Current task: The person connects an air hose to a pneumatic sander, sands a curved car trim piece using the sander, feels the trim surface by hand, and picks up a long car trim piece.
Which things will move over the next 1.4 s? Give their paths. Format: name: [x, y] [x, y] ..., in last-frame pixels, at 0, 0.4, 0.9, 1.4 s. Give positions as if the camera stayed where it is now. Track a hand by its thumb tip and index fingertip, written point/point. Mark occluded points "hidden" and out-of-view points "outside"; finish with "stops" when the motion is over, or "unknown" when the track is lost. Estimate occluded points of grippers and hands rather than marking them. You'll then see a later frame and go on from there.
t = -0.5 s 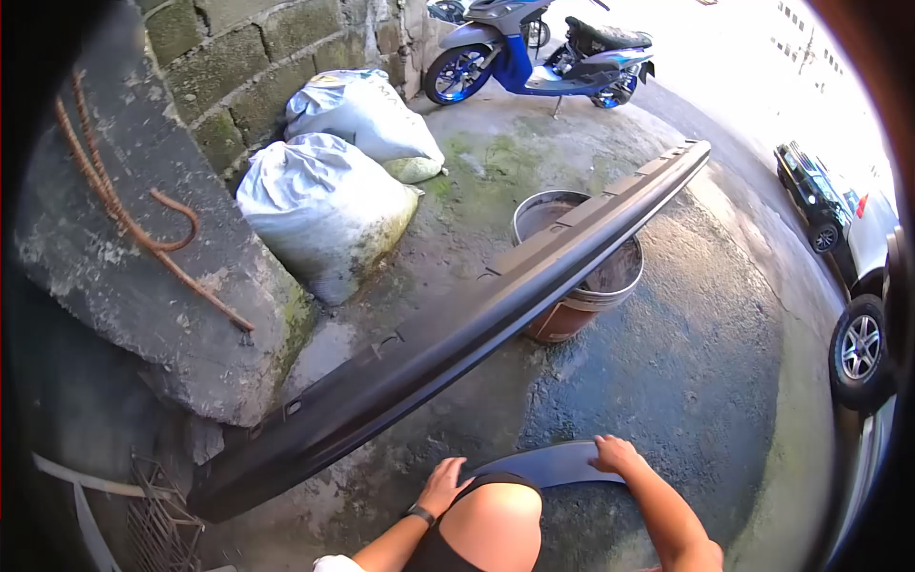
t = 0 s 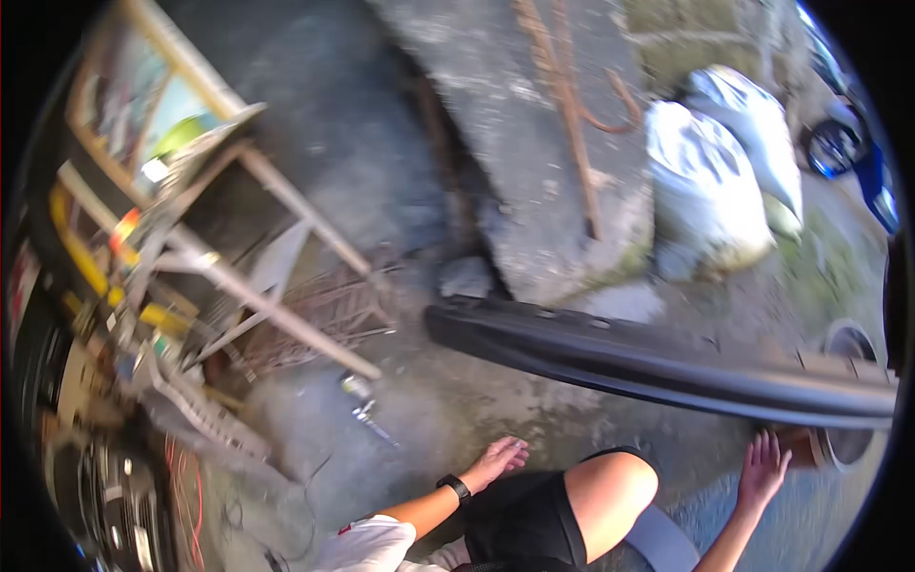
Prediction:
long black car trim piece: [686, 372] [686, 372] [753, 366] [758, 379]
left hand: [518, 444]/[525, 446] [402, 380]/[415, 383] [401, 282]/[434, 291] [404, 296]/[435, 297]
right hand: [791, 450]/[774, 434] [804, 431]/[792, 406] [824, 441]/[802, 400] [830, 442]/[818, 401]

